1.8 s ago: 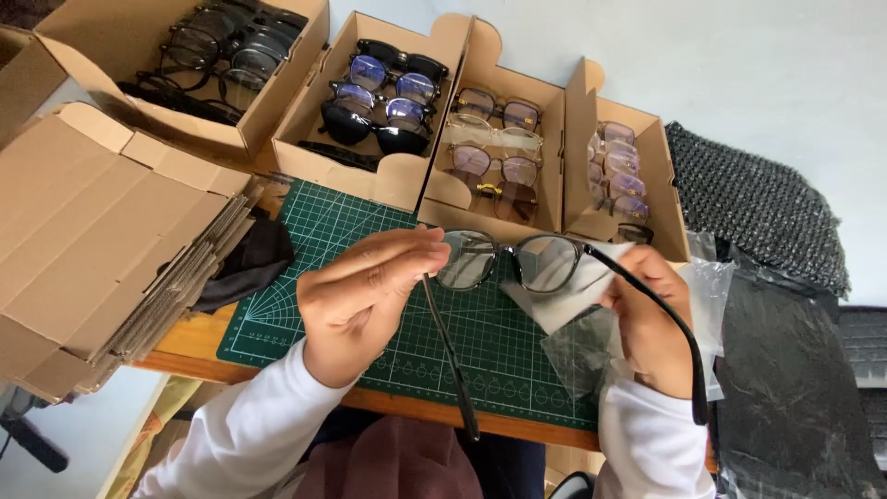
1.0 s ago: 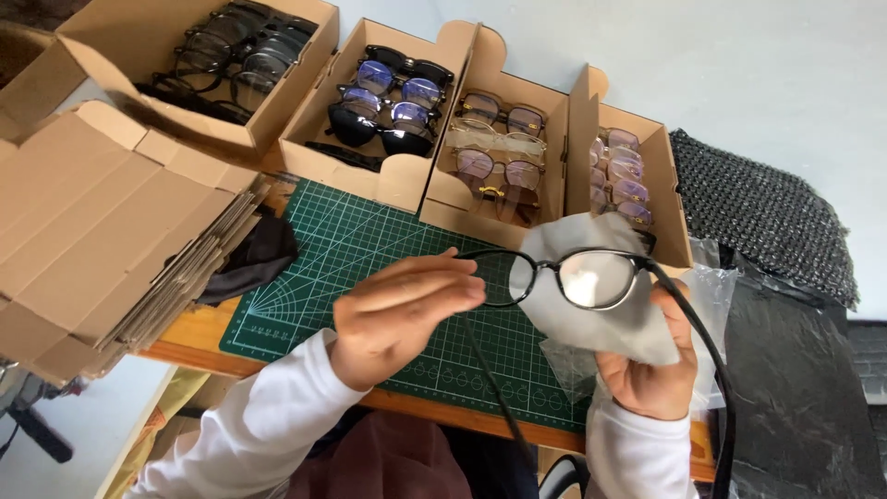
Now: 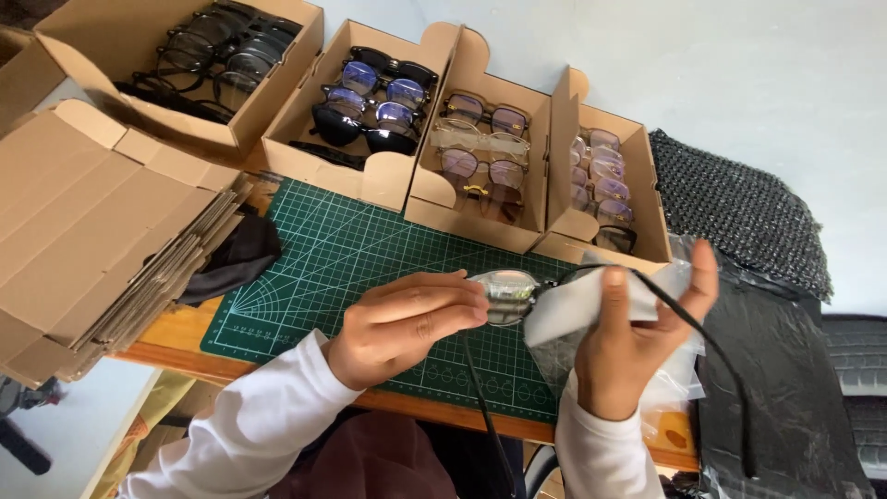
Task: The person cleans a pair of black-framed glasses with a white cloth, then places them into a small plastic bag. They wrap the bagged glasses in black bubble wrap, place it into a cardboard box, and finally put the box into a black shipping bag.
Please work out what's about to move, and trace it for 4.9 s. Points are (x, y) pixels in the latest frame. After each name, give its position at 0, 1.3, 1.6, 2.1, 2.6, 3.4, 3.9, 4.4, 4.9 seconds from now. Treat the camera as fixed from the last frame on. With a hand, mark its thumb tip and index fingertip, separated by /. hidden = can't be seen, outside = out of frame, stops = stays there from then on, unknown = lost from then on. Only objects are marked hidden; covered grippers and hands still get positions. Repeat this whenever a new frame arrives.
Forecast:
white cleaning cloth: (582, 302) (561, 292) (562, 297) (582, 303) (574, 312) (554, 295) (567, 295) (554, 296) (544, 297)
left hand: (468, 325)/(481, 317) (474, 300)/(494, 299) (480, 302)/(494, 307) (480, 328)/(487, 309) (461, 308)/(477, 295) (461, 331)/(483, 323) (464, 318)/(482, 312) (476, 329)/(482, 313) (461, 300)/(485, 315)
right hand: (622, 269)/(700, 249) (574, 276)/(615, 235) (560, 282)/(607, 234) (585, 273)/(630, 268) (602, 323)/(610, 256) (559, 283)/(643, 225) (565, 283)/(659, 232) (559, 289)/(633, 233) (557, 287)/(616, 234)

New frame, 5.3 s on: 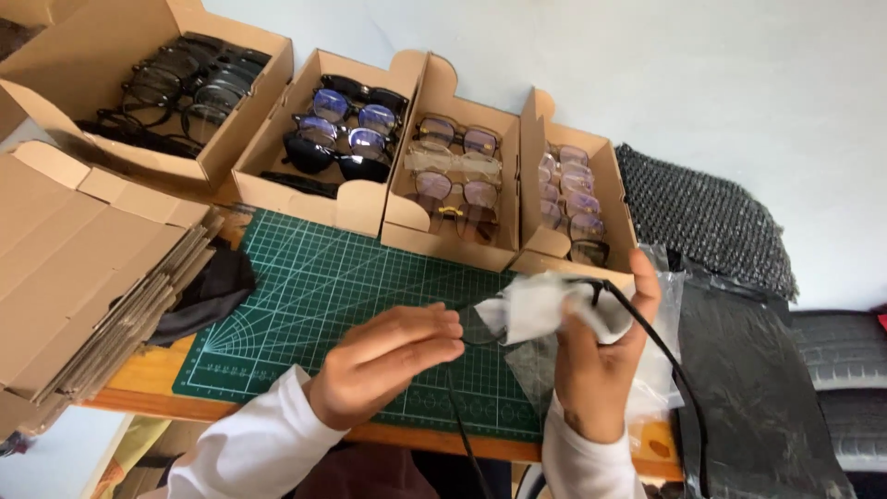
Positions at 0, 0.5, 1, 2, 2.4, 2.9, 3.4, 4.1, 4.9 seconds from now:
black-framed glasses: (524, 298) (530, 292) (526, 291) (541, 306) (537, 307) (521, 317) (510, 311) (509, 309) (488, 313)
white cleaning cloth: (543, 308) (530, 309) (509, 316) (502, 328) (496, 329) (473, 335) (481, 335) (473, 329) (582, 342)
left hand: (446, 365)/(460, 345) (445, 368)/(460, 346) (462, 378)/(465, 355) (464, 382)/(472, 364) (455, 385)/(468, 363) (447, 374)/(456, 348) (436, 368)/(449, 346) (434, 373)/(446, 349) (403, 338)/(418, 325)
right hand: (566, 303)/(634, 255) (552, 297)/(592, 244) (507, 310)/(551, 301) (513, 322)/(596, 283) (521, 320)/(584, 282) (458, 332)/(541, 278) (492, 335)/(548, 279) (472, 320)/(536, 265) (551, 343)/(639, 309)

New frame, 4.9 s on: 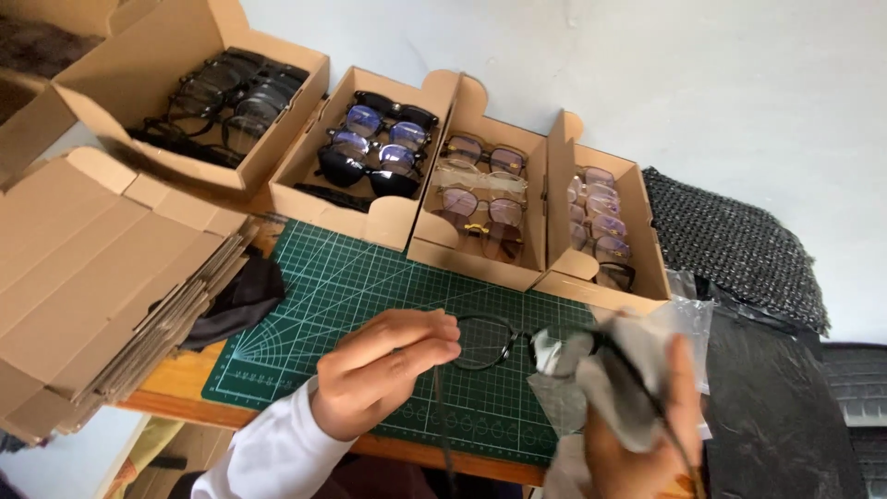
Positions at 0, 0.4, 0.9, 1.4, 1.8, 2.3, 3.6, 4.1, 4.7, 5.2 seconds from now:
black-framed glasses: (524, 337) (516, 361) (523, 366) (508, 342) (518, 357) (493, 351) (489, 346) (465, 362) (501, 313) (513, 322)
white cleaning cloth: (617, 371) (582, 357) (709, 370) (690, 370) (496, 388) (569, 403) (593, 426) (567, 453) (624, 346) (594, 357)
left hand: (441, 359)/(457, 346) (442, 357)/(461, 341) (455, 364)/(463, 350) (452, 355)/(450, 320) (458, 369)/(462, 348) (456, 373)/(466, 351) (471, 396)/(480, 374) (414, 380)/(439, 276) (429, 332)/(437, 304) (437, 340)/(449, 313)
right hand: (584, 370)/(677, 341) (597, 343)/(654, 315) (734, 354)/(853, 325) (723, 381)/(776, 351) (470, 411)/(579, 329) (564, 372)/(679, 322) (594, 420)/(716, 344) (618, 396)/(616, 301) (614, 302)/(603, 265) (602, 322)/(576, 278)

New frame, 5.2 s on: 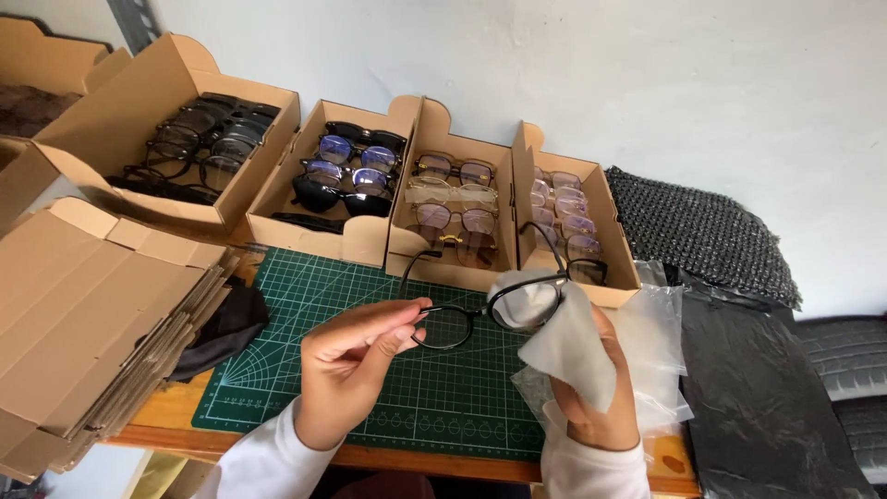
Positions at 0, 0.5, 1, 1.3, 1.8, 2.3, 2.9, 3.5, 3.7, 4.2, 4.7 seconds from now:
black-framed glasses: (480, 313) (498, 331) (512, 344) (504, 341) (505, 344) (496, 330) (515, 343) (525, 344) (522, 341) (523, 351) (532, 358)
white cleaning cloth: (561, 340) (558, 342) (588, 336) (558, 331) (579, 336) (553, 347) (573, 348) (588, 346) (582, 349) (571, 348) (584, 349)
left hand: (408, 336)/(416, 309) (422, 342)/(436, 326) (432, 353)/(449, 342) (426, 351)/(442, 340) (430, 356)/(441, 341) (422, 357)/(421, 341) (436, 374)/(440, 354) (447, 364)/(441, 314) (439, 356)/(435, 318) (443, 364)/(448, 344) (451, 372)/(455, 358)
right hand: (563, 305)/(540, 269) (537, 323)/(571, 300) (563, 322)/(658, 289) (528, 329)/(633, 265) (530, 331)/(613, 303) (527, 365)/(583, 315) (556, 334)/(616, 292) (590, 323)/(667, 278) (580, 326)/(664, 280) (546, 343)/(637, 274) (577, 341)/(665, 285)

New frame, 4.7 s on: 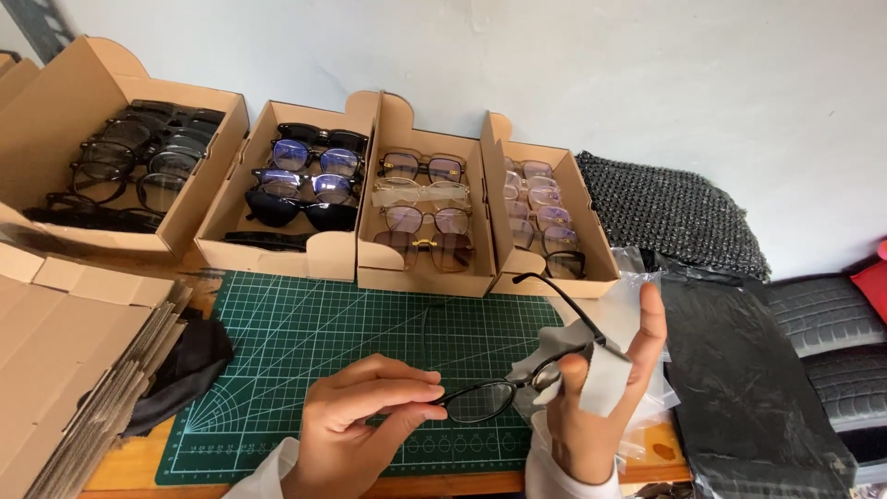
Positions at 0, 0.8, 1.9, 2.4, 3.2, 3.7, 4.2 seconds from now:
black-framed glasses: (523, 384) (485, 338) (507, 348) (501, 353) (496, 355) (498, 349) (489, 352)
white cleaning cloth: (575, 367) (492, 393) (498, 380) (483, 395) (482, 395) (495, 383) (478, 400)
left hand: (437, 406)/(440, 393) (400, 386)/(393, 371) (424, 404)/(414, 386) (408, 394)/(405, 379) (402, 395)/(400, 381) (406, 399)/(401, 385) (398, 396)/(391, 384)
right hand: (569, 364)/(652, 289) (561, 371)/(525, 391) (489, 367)/(533, 325) (475, 364)/(511, 320) (503, 377)/(482, 339) (524, 369)/(504, 329) (459, 383)/(489, 338)

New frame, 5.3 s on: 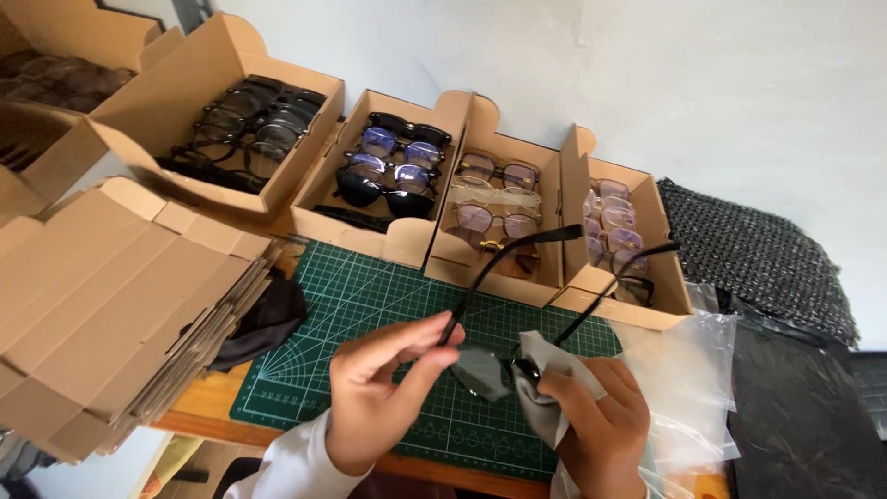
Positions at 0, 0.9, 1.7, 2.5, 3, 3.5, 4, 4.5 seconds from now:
black-framed glasses: (510, 360) (500, 376) (513, 356) (518, 335) (520, 334) (465, 319) (493, 348) (531, 277)
white cleaning cloth: (554, 381) (678, 382) (534, 420) (510, 439) (536, 445) (603, 379) (571, 374) (571, 374)
left hand: (452, 358)/(446, 319) (443, 361)/(442, 337) (471, 390)/(467, 377) (473, 399)/(470, 384) (483, 399)/(478, 379) (383, 341)/(382, 324) (422, 347)/(425, 334) (439, 285)/(457, 270)
right hand: (522, 381)/(543, 390) (671, 365)/(695, 370) (562, 431)/(577, 409) (540, 460)/(584, 418) (590, 458)/(509, 391) (589, 382)/(592, 363) (610, 352)/(600, 310) (609, 349)/(626, 327)

